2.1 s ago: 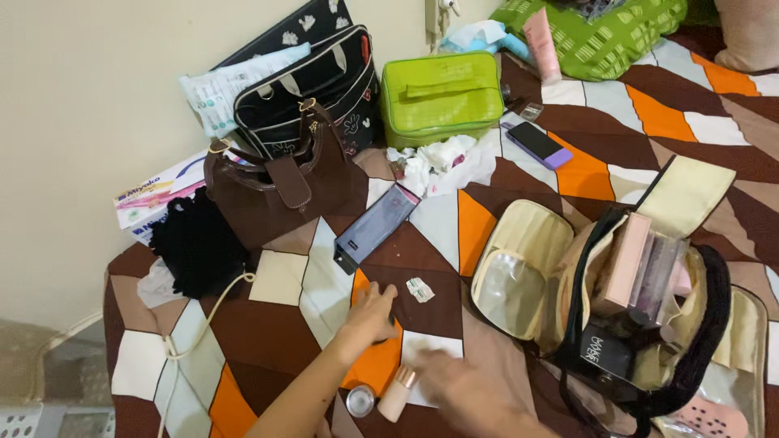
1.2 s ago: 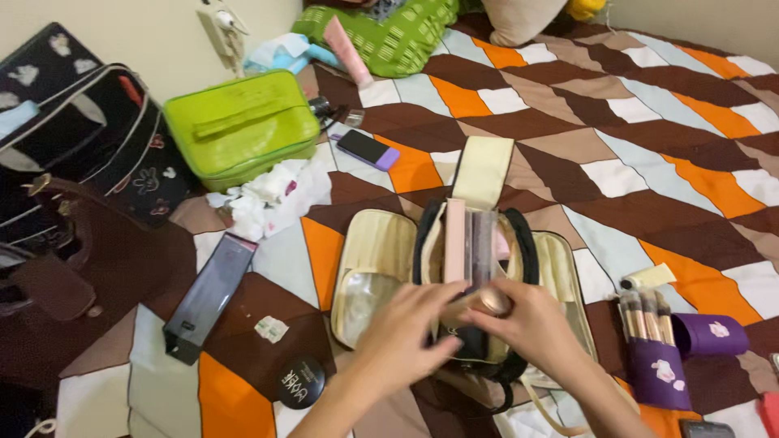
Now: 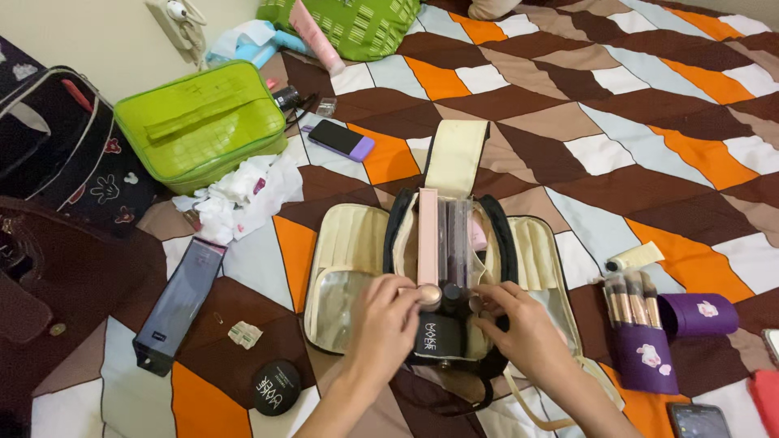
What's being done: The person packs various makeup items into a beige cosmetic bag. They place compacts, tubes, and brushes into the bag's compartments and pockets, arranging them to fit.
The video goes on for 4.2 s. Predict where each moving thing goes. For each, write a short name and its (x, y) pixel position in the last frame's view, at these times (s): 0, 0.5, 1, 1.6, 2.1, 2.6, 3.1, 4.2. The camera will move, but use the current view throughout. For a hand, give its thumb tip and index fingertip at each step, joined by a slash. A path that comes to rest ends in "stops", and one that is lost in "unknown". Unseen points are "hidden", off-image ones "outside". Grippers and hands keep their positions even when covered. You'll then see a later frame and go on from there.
round black powder compact: (275, 387) (275, 387) (309, 330) (454, 334) (450, 334) stops
small clear jar with silver lid: hidden hidden hidden hidden (473, 367) (472, 377) (411, 267) hidden
left hand: (413, 308)/(417, 297) (259, 340)/(247, 319) (322, 341)/(308, 310) (437, 330)/(429, 313) (459, 365)/(452, 343) (454, 359)/(459, 347) (413, 282)/(399, 253) (506, 293)/(505, 287)
right hand: (476, 325)/(473, 291) (474, 316)/(474, 282) (369, 409)/(362, 386) (391, 435)/(382, 401) (468, 392)/(480, 345) (462, 394)/(476, 345) (495, 330)/(529, 292) (518, 330)/(518, 321)

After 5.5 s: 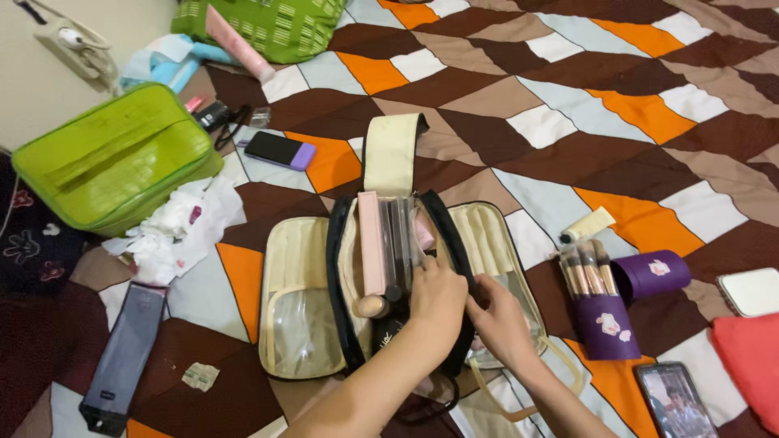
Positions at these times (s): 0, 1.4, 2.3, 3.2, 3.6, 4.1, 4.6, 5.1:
tiny metal pin: hidden hidden hidden (373, 331) (489, 322) hidden hidden hidden
left hand: (448, 293)/(443, 288) (461, 296)/(460, 276) (177, 356)/(167, 360) (391, 316)/(396, 316) (477, 317)/(482, 320) (546, 290)/(541, 291) (513, 303)/(514, 302) (520, 315)/(526, 309)
right hand: (462, 294)/(468, 287) (460, 283)/(460, 272) (473, 264)/(475, 246) (412, 320)/(418, 312) (491, 318)/(490, 317) (559, 308)/(554, 293) (540, 323)/(544, 317) (541, 320)/(546, 316)

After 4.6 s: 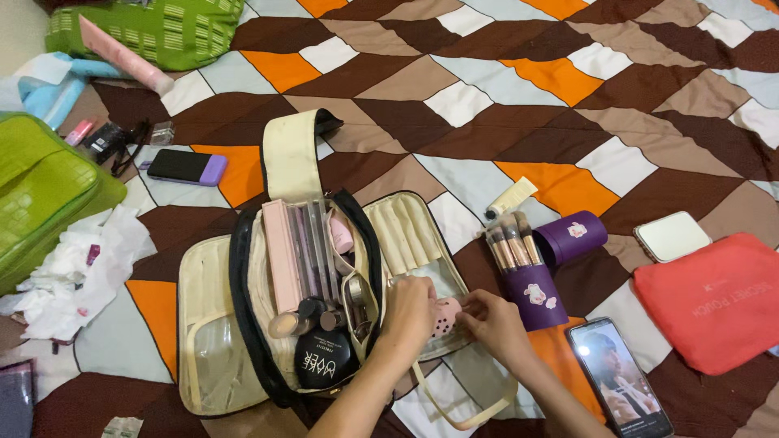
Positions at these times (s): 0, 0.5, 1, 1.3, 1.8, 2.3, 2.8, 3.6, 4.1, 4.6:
black and beige cosmetic bag: (312, 298) (312, 298) (312, 298) (312, 298) (312, 298) (312, 298) (312, 298) (314, 304) (302, 307) (292, 322)
left hand: (429, 302)/(430, 300) (436, 314)/(441, 306) (439, 313)/(442, 306) (444, 311)/(442, 307) (437, 311)/(443, 307) (437, 312)/(441, 307) (439, 336)/(440, 305) (239, 327)/(244, 316) (241, 350)/(224, 318) (252, 313)/(212, 273)
right hand: (459, 316)/(463, 309) (458, 314)/(464, 309) (456, 313)/(459, 306) (456, 312)/(458, 307) (451, 303)/(453, 315) (450, 305)/(453, 317) (455, 305)/(454, 293) (290, 157)/(299, 158) (352, 328)/(309, 318) (498, 101)/(508, 86)

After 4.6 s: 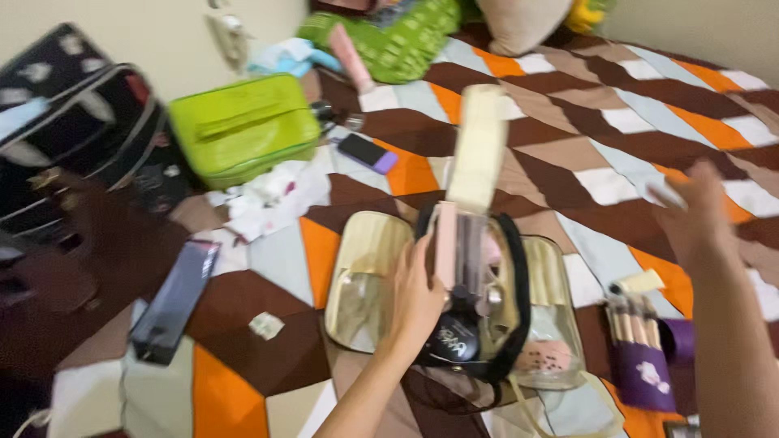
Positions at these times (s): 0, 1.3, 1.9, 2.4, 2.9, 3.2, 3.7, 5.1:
purple holder with makeup brushes: (640, 361) (657, 352) (646, 339) (642, 362) (661, 372) stops
left hand: (436, 277)/(426, 233) (506, 302)/(505, 255) (481, 298)/(473, 257) (479, 290)/(468, 255) (493, 296)/(482, 269) (480, 315)/(478, 292) (488, 314)/(487, 291) (486, 350)/(490, 327)
right hand: (689, 187)/(694, 179) (612, 344)/(666, 333) (610, 339)/(653, 330) (614, 350)/(656, 363) (567, 305)/(579, 290) (496, 325)/(508, 317) (494, 326)/(508, 329) (496, 315)/(504, 320)

